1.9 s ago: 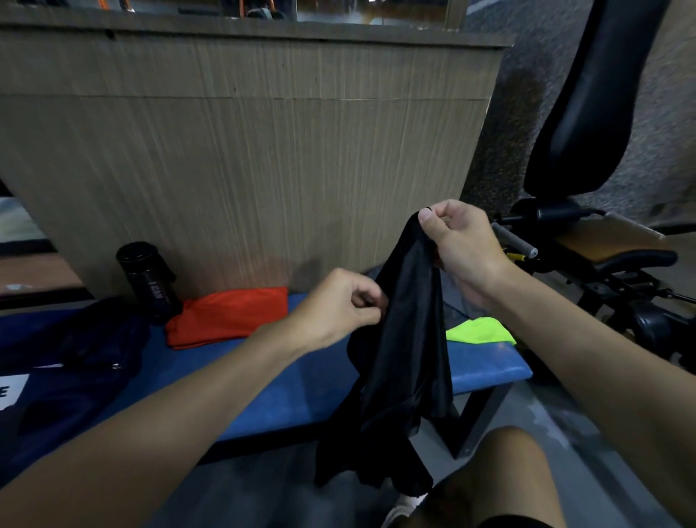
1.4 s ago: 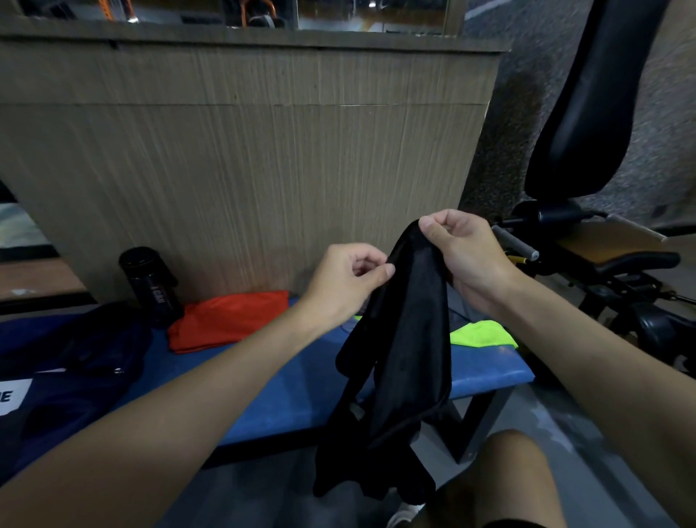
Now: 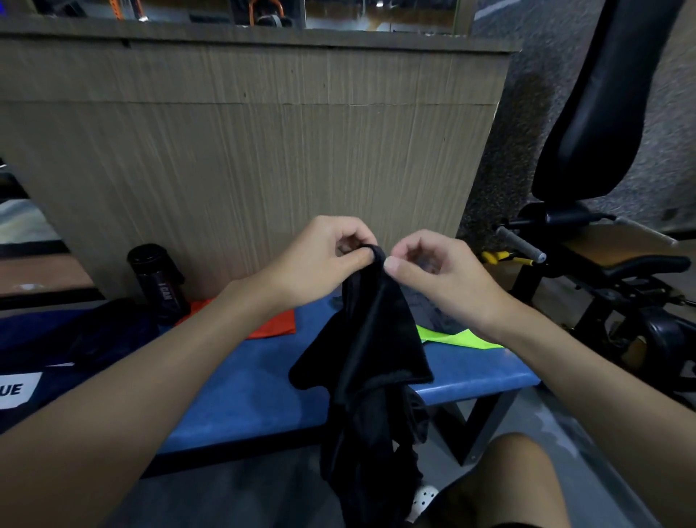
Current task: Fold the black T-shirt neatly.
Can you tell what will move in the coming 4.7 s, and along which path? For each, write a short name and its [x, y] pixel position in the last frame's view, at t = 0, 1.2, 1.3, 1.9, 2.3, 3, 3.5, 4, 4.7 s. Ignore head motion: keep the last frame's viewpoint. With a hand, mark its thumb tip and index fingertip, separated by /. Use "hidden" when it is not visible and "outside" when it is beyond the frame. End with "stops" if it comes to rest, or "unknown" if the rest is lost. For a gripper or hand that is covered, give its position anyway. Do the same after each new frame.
black T-shirt: [368, 381] [425, 392] [436, 394] [525, 406] [522, 422] [486, 381] [482, 393] [522, 398] [528, 391]
left hand: [372, 255]/[378, 256] [370, 284]/[396, 285] [386, 284]/[408, 283] [529, 270]/[545, 269] [509, 291]/[518, 286] [495, 254]/[495, 255] [502, 245]/[497, 243] [473, 272]/[480, 277] [483, 264]/[516, 260]
right hand: [384, 264]/[394, 262] [515, 287]/[504, 278] [536, 285]/[529, 280] [539, 304]/[543, 262] [549, 284]/[585, 314] [515, 280]/[531, 276] [510, 269]/[527, 300] [545, 245]/[561, 281] [548, 241]/[566, 278]

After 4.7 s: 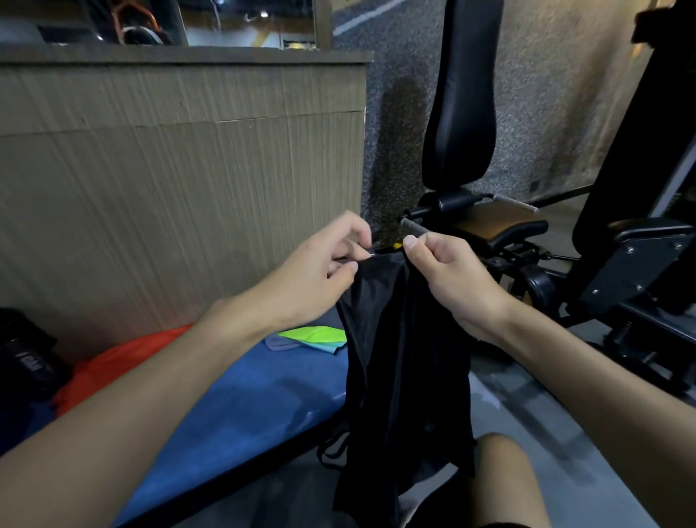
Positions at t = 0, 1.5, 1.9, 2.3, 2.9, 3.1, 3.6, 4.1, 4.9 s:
black T-shirt: [407, 376] [362, 392] [354, 391] [372, 380] [377, 370] [375, 381] [371, 388] [374, 383] [376, 382]
left hand: [353, 266]/[375, 258] [359, 276]/[366, 275] [350, 279]/[360, 275] [353, 285]/[356, 270] [349, 281]/[364, 277] [355, 284]/[368, 278] [367, 295]/[372, 271] [354, 286]/[362, 280] [344, 303]/[360, 266]
right hand: [404, 235]/[422, 265] [376, 288]/[377, 293] [370, 291]/[371, 274] [399, 265]/[392, 256] [402, 260]/[383, 245] [395, 278]/[377, 262] [382, 280]/[387, 282] [382, 271]/[381, 263] [395, 267]/[393, 257]

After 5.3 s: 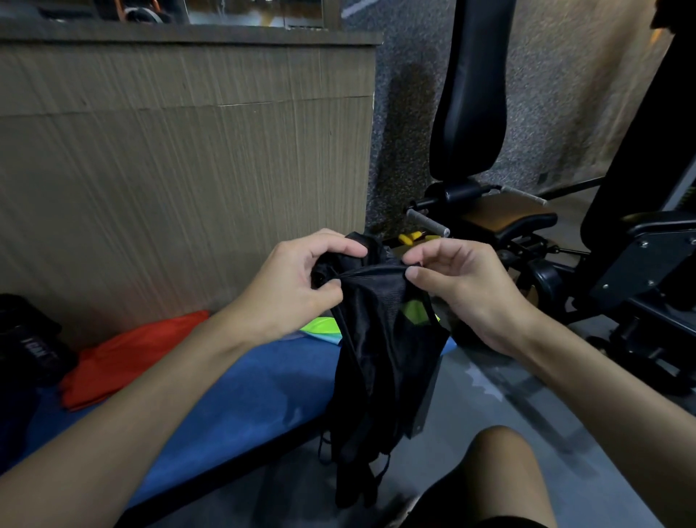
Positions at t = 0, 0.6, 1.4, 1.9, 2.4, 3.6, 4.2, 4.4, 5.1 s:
black T-shirt: [381, 365] [379, 382] [353, 382] [377, 380] [374, 372] [355, 373] [361, 373] [362, 372] [350, 389]
left hand: [339, 285]/[368, 254] [362, 298]/[364, 278] [345, 284]/[366, 272] [319, 274]/[333, 261] [326, 268]/[348, 271] [342, 254]/[353, 231] [331, 246]/[330, 250] [337, 251]/[326, 264] [349, 262]/[346, 265]
right hand: [405, 272]/[401, 260] [401, 250]/[396, 260] [381, 289]/[373, 295] [404, 259]/[394, 261] [398, 253]/[409, 257] [401, 266]/[404, 272] [384, 271]/[388, 271] [393, 260]/[399, 268] [348, 273]/[361, 272]

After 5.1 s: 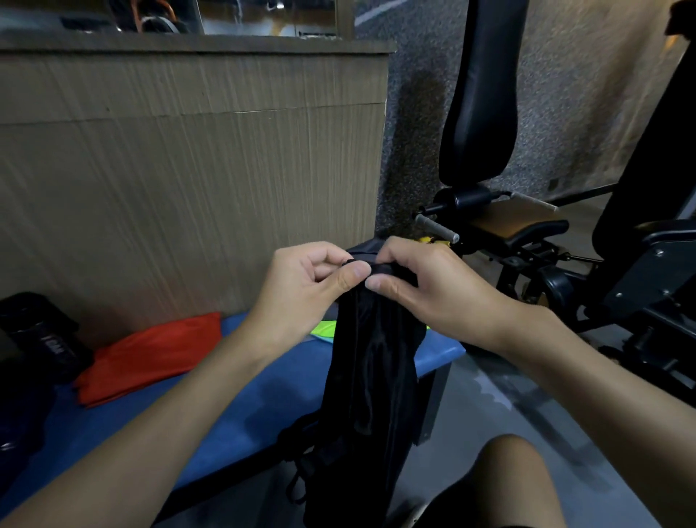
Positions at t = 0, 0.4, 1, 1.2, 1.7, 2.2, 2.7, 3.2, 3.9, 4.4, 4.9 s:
black T-shirt: [364, 392] [384, 393] [346, 343] [307, 320] [316, 323] [317, 333] [309, 327] [284, 347] [282, 346] [294, 341] [283, 338]
left hand: [365, 267]/[362, 270] [357, 337]/[358, 320] [303, 298]/[309, 301] [286, 238]/[286, 240] [328, 267]/[329, 269] [320, 274]/[322, 273] [213, 352]/[220, 352] [211, 409]/[202, 408] [200, 386]/[201, 402] [195, 388]/[200, 389] [167, 373]/[179, 357]
right hand: [363, 278]/[376, 277] [356, 240]/[366, 247] [408, 216]/[415, 226] [400, 203]/[408, 212] [387, 248]/[396, 247] [371, 280]/[384, 251] [265, 338]/[258, 325] [228, 395]/[219, 367] [264, 376]/[250, 356] [270, 416]/[273, 418] [255, 394]/[257, 400]

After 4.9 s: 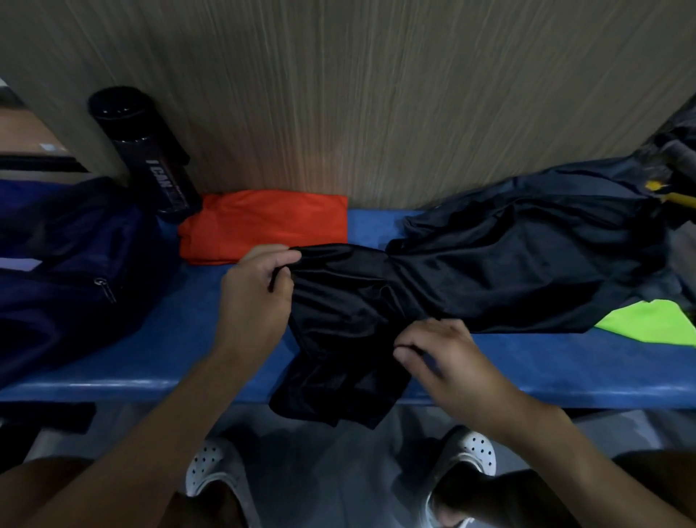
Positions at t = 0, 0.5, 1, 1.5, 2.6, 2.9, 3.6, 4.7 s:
black T-shirt: [462, 283] [460, 289] [468, 289] [470, 289] [453, 294] [459, 294] [458, 299] [466, 295]
left hand: [280, 266]/[300, 250] [309, 277]/[295, 273] [359, 317]/[373, 295] [332, 358]/[320, 356] [274, 303]/[281, 296] [280, 295]/[284, 286] [321, 295]/[319, 268] [278, 295]/[301, 308]
right hand: [394, 349]/[393, 357] [431, 366]/[412, 373] [388, 319]/[385, 255] [464, 331]/[460, 321] [404, 383]/[420, 381] [378, 428]/[371, 384] [331, 282]/[322, 276] [341, 301]/[308, 278]

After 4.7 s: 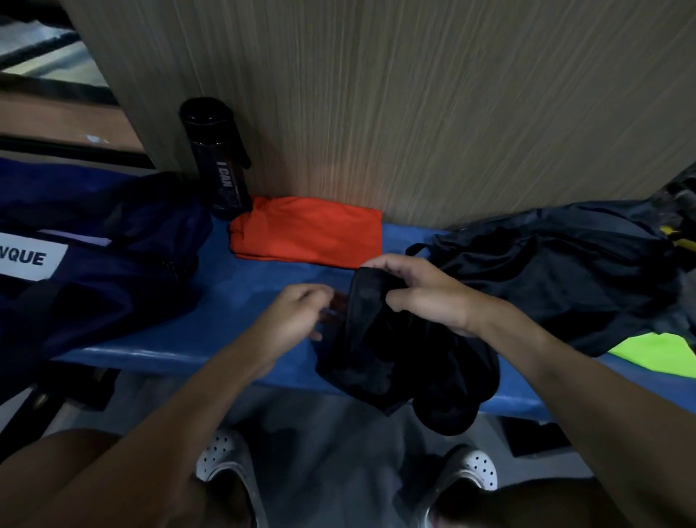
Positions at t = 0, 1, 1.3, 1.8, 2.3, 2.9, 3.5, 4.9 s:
black T-shirt: [500, 305] [511, 307] [517, 304] [513, 304] [517, 308] [508, 308] [506, 310] [502, 299]
left hand: [329, 290]/[348, 303] [338, 287]/[360, 275] [371, 284]/[370, 286] [360, 282]/[373, 282] [370, 293]/[398, 279] [361, 287]/[358, 245] [303, 238]/[319, 246] [340, 280]/[336, 260]
right hand: [385, 301]/[358, 277] [406, 328]/[404, 326] [388, 276]/[386, 274] [443, 334]/[470, 301] [396, 286]/[396, 238] [384, 274]/[381, 277] [418, 249]/[418, 254] [402, 343]/[410, 350]

